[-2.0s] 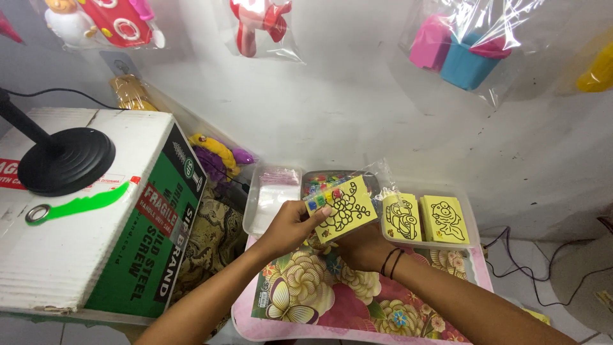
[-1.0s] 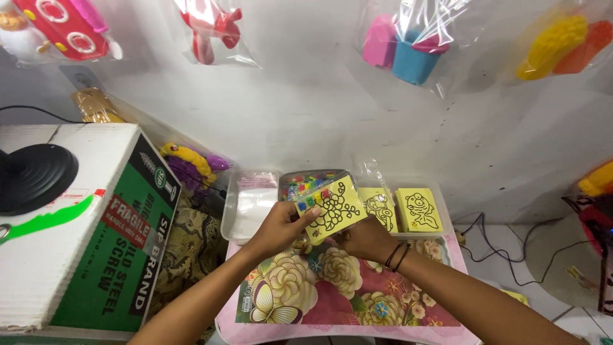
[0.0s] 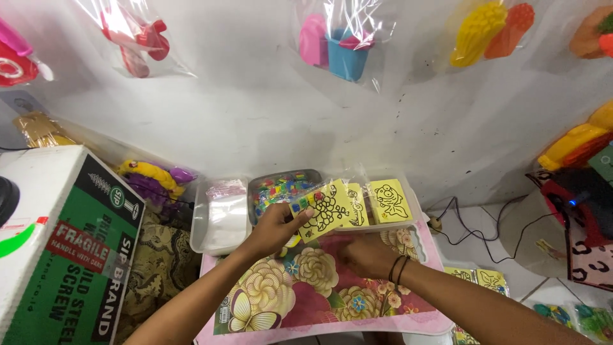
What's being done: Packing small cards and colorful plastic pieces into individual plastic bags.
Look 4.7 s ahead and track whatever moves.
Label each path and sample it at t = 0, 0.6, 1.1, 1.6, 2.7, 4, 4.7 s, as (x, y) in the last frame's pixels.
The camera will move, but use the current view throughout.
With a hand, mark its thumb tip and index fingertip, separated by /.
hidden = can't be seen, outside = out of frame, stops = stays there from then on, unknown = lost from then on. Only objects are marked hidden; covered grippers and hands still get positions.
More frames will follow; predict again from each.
clear bag with yellow flower card and colorful pieces: (322, 211) (306, 209) (291, 213) (284, 212) (313, 212) (303, 215) (300, 217)
left hand: (303, 216)/(304, 223) (292, 215)/(295, 224) (277, 220)/(280, 230) (271, 218)/(275, 232) (299, 214)/(304, 225) (291, 220)/(287, 236) (290, 225)/(285, 237)
right hand: (347, 262)/(347, 264) (337, 262)/(340, 265) (314, 261)/(318, 253) (327, 226)/(328, 224) (372, 179)/(368, 174) (331, 200)/(328, 193) (319, 207)/(321, 204)

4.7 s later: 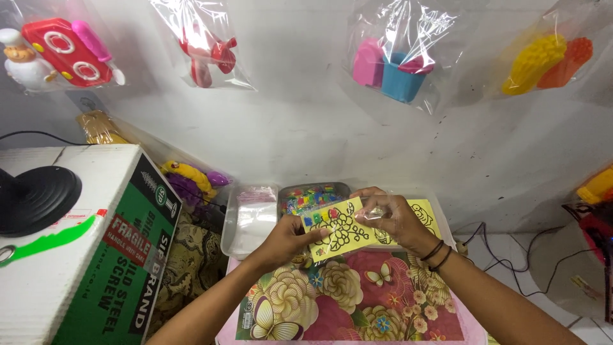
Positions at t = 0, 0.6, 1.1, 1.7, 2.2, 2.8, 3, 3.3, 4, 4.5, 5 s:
clear bag with yellow flower card and colorful pieces: (337, 228) (336, 230) (336, 229) (340, 230) (344, 233) (360, 233) (364, 233) (364, 233) (356, 231) (341, 228) (337, 222)
left hand: (327, 235)/(321, 246) (325, 235)/(322, 246) (324, 235)/(325, 242) (324, 237)/(326, 243) (327, 237)/(326, 246) (340, 237)/(341, 243) (345, 239)/(345, 244) (344, 238)/(346, 243) (342, 234)/(330, 249) (327, 234)/(326, 242) (326, 227)/(326, 234)
right hand: (356, 220)/(358, 217) (356, 223)/(359, 222) (353, 225)/(353, 219) (357, 225)/(352, 230) (363, 230)/(358, 234) (379, 231)/(373, 235) (385, 230)/(376, 235) (389, 232)/(380, 235) (373, 224)/(365, 231) (390, 201)/(393, 214) (383, 208)/(389, 168)

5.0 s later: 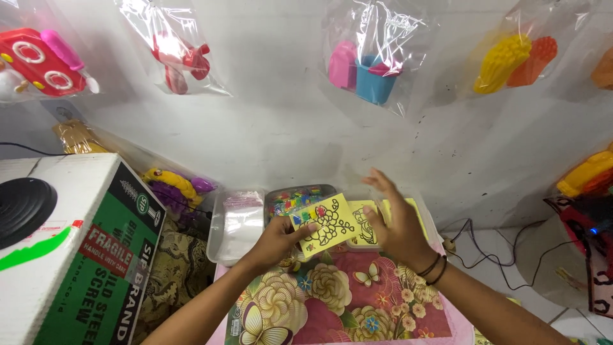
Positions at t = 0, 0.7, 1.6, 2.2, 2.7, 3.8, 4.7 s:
clear bag with yellow flower card and colorful pieces: (324, 224) (322, 212) (342, 228) (341, 241) (340, 247) (339, 241) (331, 240)
left hand: (313, 230)/(314, 236) (311, 220)/(310, 233) (314, 218)/(315, 209) (316, 227)/(304, 191) (315, 228)/(307, 198) (321, 236)/(312, 199) (338, 239)/(317, 189)
right hand: (367, 208)/(372, 169) (360, 205)/(382, 166) (361, 222)/(353, 187) (359, 231)/(344, 203) (359, 228)/(347, 203) (362, 222)/(354, 220) (358, 219)/(350, 219)

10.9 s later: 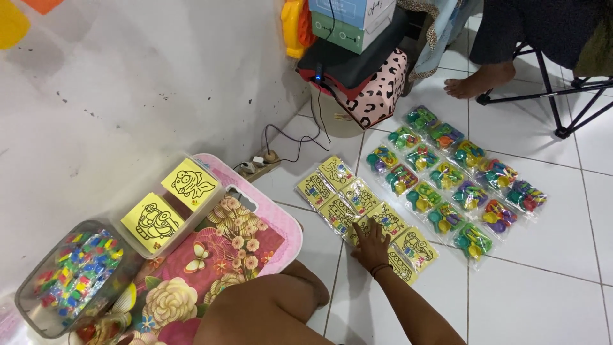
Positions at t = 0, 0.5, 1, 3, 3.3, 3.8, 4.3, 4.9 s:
empty clear plastic bag: hidden hidden hidden (66, 309) (43, 325) (69, 304) (106, 273) (120, 289)
right hand: (353, 251)/(354, 223) (354, 253)/(355, 226) (340, 224)/(347, 199) (183, 283)/(187, 277) (182, 285)/(186, 277) (158, 293)/(172, 272) (120, 250)/(133, 251) (131, 268)/(138, 267)

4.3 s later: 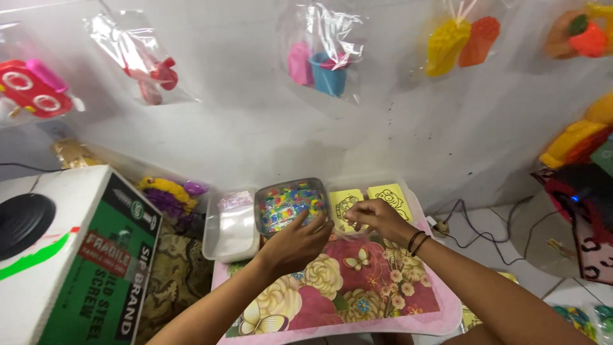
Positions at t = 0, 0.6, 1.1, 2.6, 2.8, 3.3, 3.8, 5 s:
empty clear plastic bag: (335, 222) (336, 238) (330, 236) (320, 231) (321, 219) stops
left hand: (312, 241)/(325, 230) (331, 238)/(322, 221) (320, 233)/(315, 236) (310, 228)/(310, 233) (309, 228)/(311, 231) (305, 227)/(307, 232) (304, 229)/(306, 234) (303, 230)/(302, 233)
right hand: (350, 215)/(348, 219) (345, 230)/(348, 233) (349, 223)/(349, 228) (366, 201)/(363, 184) (372, 220)/(372, 211) (362, 223)/(365, 216) (360, 217)/(364, 212) (372, 213)/(357, 184)

